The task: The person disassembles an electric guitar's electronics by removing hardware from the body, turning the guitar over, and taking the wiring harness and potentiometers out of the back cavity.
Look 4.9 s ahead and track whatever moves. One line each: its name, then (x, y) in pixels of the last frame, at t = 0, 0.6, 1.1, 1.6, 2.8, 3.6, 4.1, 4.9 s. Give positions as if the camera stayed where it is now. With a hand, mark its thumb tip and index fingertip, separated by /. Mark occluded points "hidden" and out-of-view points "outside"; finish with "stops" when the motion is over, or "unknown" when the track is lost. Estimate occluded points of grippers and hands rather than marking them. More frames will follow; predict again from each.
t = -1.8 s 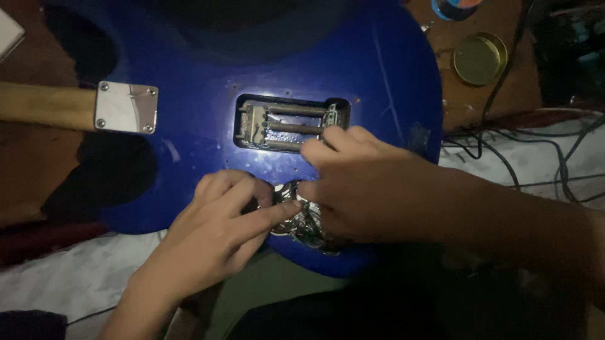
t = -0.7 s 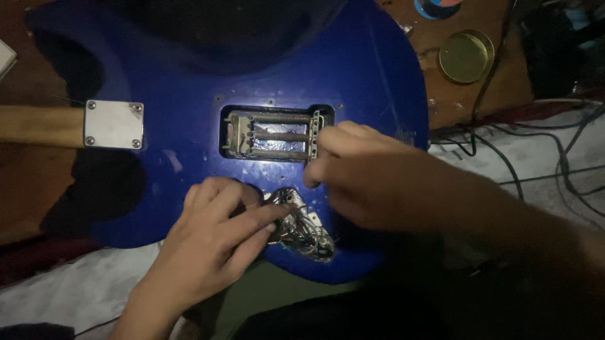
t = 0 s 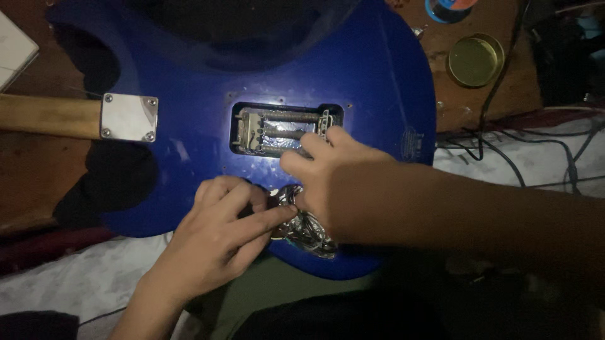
blue electric guitar: (244, 128) (244, 128) (244, 128) (244, 128) (236, 130) (209, 134) (212, 127) (216, 128)
wiring harness with potentiometers: (302, 225) (300, 227) (303, 224) (303, 224) (300, 226) (282, 204) (305, 216) (306, 206)
left hand: (268, 233)/(291, 212) (269, 237)/(294, 212) (266, 238)/(291, 213) (276, 221)/(288, 201) (289, 200)/(276, 183) (247, 230)/(254, 209) (269, 231)/(265, 208) (266, 246)/(284, 192)
right hand: (305, 212)/(321, 200) (311, 215)/(318, 201) (335, 178)/(315, 175) (315, 206)/(309, 197) (322, 204)/(313, 188) (306, 205)/(293, 189) (330, 206)/(308, 178) (330, 182)/(312, 164)

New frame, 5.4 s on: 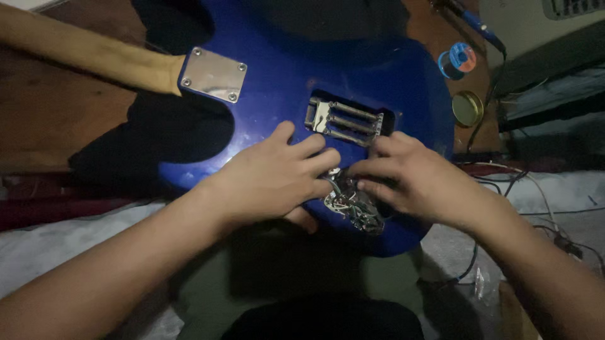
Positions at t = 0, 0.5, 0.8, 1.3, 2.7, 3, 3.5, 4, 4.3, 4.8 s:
blue electric guitar: (306, 111) (305, 114) (305, 113) (304, 111) (307, 113) (309, 111) (303, 112) (293, 111) (289, 112) (292, 116)
wiring harness with potentiometers: (352, 202) (342, 200) (345, 204) (345, 204) (340, 200) (332, 195) (332, 200) (322, 199) (315, 200) (313, 206)
left hand: (307, 235)/(312, 191) (308, 236)/(339, 188) (310, 236)/(340, 184) (308, 235)/(316, 182) (301, 227)/(313, 192) (315, 245)/(309, 238) (325, 190)/(334, 184) (307, 192)/(326, 188) (322, 203)/(331, 191) (333, 225)/(339, 211)
right hand: (360, 194)/(348, 175) (365, 203)/(352, 179) (361, 200)/(351, 176) (355, 195)/(352, 177) (356, 200)/(344, 181) (354, 202)/(345, 184) (360, 204)/(342, 181) (365, 196)/(348, 177) (353, 204)/(339, 182) (350, 212)/(336, 187)

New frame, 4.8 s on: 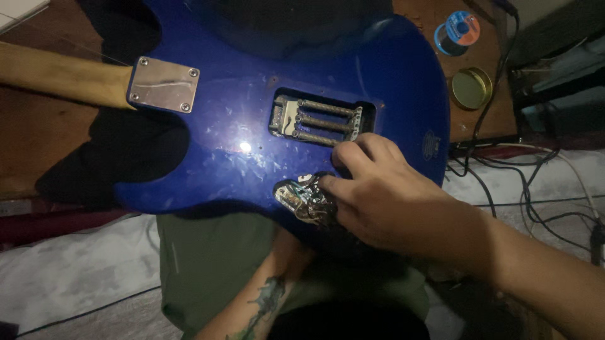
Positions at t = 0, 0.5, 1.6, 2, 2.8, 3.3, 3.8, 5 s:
blue electric guitar: (271, 112) (267, 110) (264, 110) (269, 110) (271, 119) (265, 102) (244, 50) outside
left hand: (332, 219)/(337, 205) (309, 196)/(326, 187) (312, 203)/(327, 197) (314, 207)/(330, 199) (309, 207)/(331, 195) (302, 175)/(340, 154) (371, 101)/(386, 82) (340, 2)/(365, 16)
right hand: (338, 209)/(323, 183) (353, 204)/(337, 170) (337, 212)/(326, 183) (345, 290)/(343, 227) (334, 279)/(287, 189) (351, 272)/(285, 140) (454, 179)/outside outside

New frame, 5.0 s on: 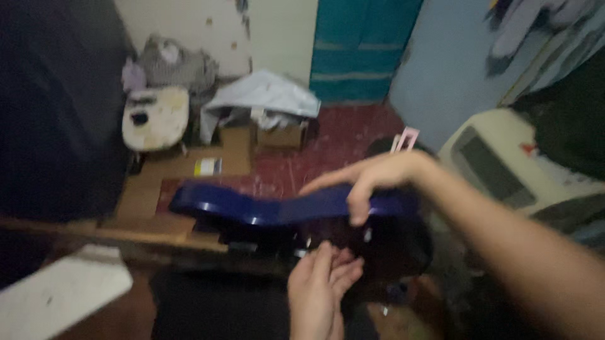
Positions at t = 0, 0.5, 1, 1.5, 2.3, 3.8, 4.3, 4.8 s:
blue electric guitar: (288, 227) (290, 235) (291, 229) (308, 224) (309, 229) (298, 233) stops
left hand: (324, 245)/(339, 249) (324, 243)/(336, 247) (328, 278)/(336, 280) (140, 266)/(142, 256) (152, 244)/(161, 248) (282, 298)/(283, 285) (331, 247)/(331, 240) (331, 245)/(329, 237)
right hand: (364, 220)/(303, 200) (359, 211)/(303, 201) (361, 202)/(310, 194) (372, 192)/(353, 183) (372, 195)/(353, 188) (367, 202)/(317, 194) (367, 200)/(312, 192) (355, 204)/(308, 193)

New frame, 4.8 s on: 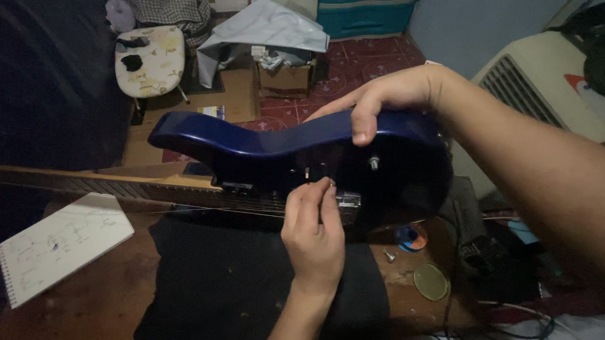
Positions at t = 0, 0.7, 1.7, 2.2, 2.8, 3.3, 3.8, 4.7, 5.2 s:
left hand: (332, 189)/(330, 180) (335, 188)/(327, 181) (337, 188)/(326, 186) (335, 186)/(327, 183) (337, 186)/(326, 181) (335, 186)/(327, 188) (338, 192)/(323, 183) (328, 186)/(325, 193) (334, 189)/(326, 193)

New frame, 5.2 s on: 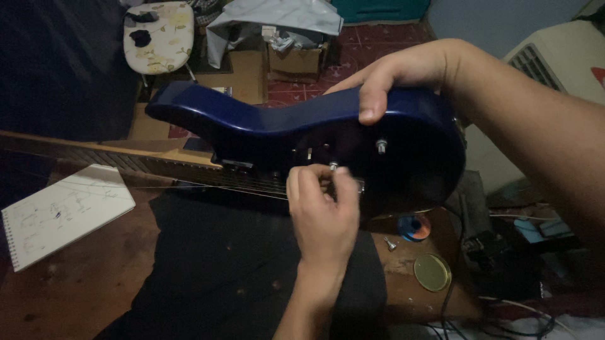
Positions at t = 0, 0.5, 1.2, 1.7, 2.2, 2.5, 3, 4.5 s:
blue electric guitar: (294, 151) (294, 151) (296, 154) (295, 154) (293, 153) (292, 153) (297, 152) (305, 223)
left hand: (344, 172)/(335, 176) (343, 169)/(334, 164) (338, 175)/(344, 178) (337, 164)/(346, 179) (340, 167)/(326, 167) (340, 168)/(330, 169) (341, 169)/(331, 165) (299, 253)/(281, 250)
right hand: (366, 121)/(326, 109) (376, 119)/(327, 110) (366, 132)/(323, 107) (371, 126)/(324, 110) (368, 125)/(323, 106) (365, 124)/(320, 108) (365, 121)/(325, 102) outside/(317, 254)

